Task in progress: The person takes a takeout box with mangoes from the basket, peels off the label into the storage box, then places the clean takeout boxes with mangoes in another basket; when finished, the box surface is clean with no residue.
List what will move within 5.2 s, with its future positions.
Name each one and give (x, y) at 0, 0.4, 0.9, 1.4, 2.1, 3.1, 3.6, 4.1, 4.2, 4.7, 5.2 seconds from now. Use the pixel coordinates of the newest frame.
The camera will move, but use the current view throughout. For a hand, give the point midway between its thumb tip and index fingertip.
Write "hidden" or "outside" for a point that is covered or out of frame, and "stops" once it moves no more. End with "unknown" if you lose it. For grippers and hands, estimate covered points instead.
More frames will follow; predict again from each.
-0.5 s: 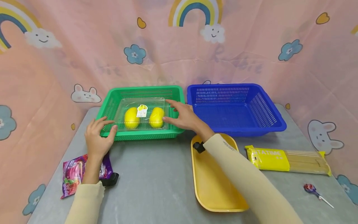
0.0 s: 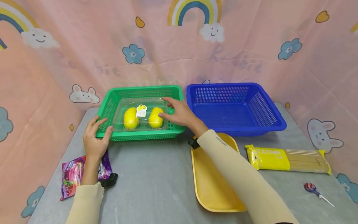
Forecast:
clear plastic takeout box with two mangoes: (141, 114) (140, 114) (140, 114) (140, 114) (138, 114) (137, 111) (138, 109) (139, 103) (139, 101) (141, 107) (148, 130)
white and yellow sticker label: (141, 111) (141, 110) (142, 111) (141, 111) (137, 112) (137, 108) (137, 107) (140, 98) (140, 97) (141, 102) (149, 126)
right hand: (166, 106) (165, 109) (162, 110) (162, 111) (159, 110) (158, 104) (160, 104) (165, 97) (166, 95) (171, 100) (183, 124)

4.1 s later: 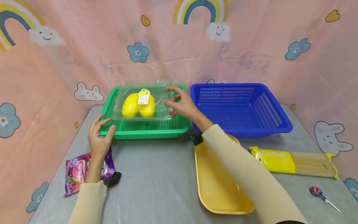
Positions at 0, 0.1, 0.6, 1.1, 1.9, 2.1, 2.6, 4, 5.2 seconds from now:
clear plastic takeout box with two mangoes: (143, 101) (143, 100) (145, 105) (151, 129) (154, 171) stops
white and yellow sticker label: (144, 97) (144, 95) (146, 100) (153, 125) (152, 168) (150, 167) (151, 166) (152, 167) (154, 168)
left hand: (119, 123) (119, 123) (118, 123) (118, 123) (119, 124) (119, 124) (119, 124) (119, 123) (147, 150)
right hand: (169, 96) (170, 95) (176, 99) (187, 124) (182, 164) (180, 165) (181, 167) (183, 168) (179, 159)

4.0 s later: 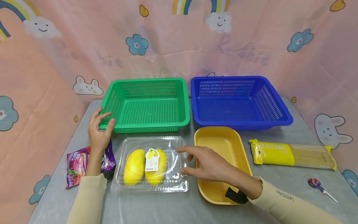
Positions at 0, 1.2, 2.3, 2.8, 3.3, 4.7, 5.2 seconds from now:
clear plastic takeout box with two mangoes: (150, 165) (153, 165) (157, 163) (157, 162) stops
white and yellow sticker label: (152, 160) (154, 161) (157, 159) (159, 157) stops
left hand: (119, 117) (147, 144) (150, 144) (149, 145) (152, 146) (155, 147) (155, 147)
right hand: (183, 161) (179, 152) (179, 149) (183, 150) (182, 150) (166, 148) (162, 146)

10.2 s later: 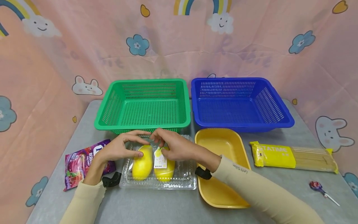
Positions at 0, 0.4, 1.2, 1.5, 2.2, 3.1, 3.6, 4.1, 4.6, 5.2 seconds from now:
white and yellow sticker label: (161, 158) (160, 158) (161, 159) (160, 158) (161, 160) (160, 160) (160, 160) (160, 160) (177, 154) (213, 165)
right hand: (163, 144) (164, 145) (165, 149) (165, 148) (165, 150) (165, 152) (165, 153) (167, 155) (181, 147) (217, 162)

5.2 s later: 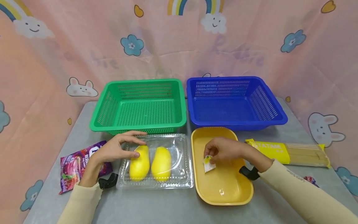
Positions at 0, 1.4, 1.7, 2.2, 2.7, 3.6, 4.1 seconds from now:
right hand: (213, 160) (211, 154) (208, 153) (204, 152) (202, 153) (222, 136) (268, 115)

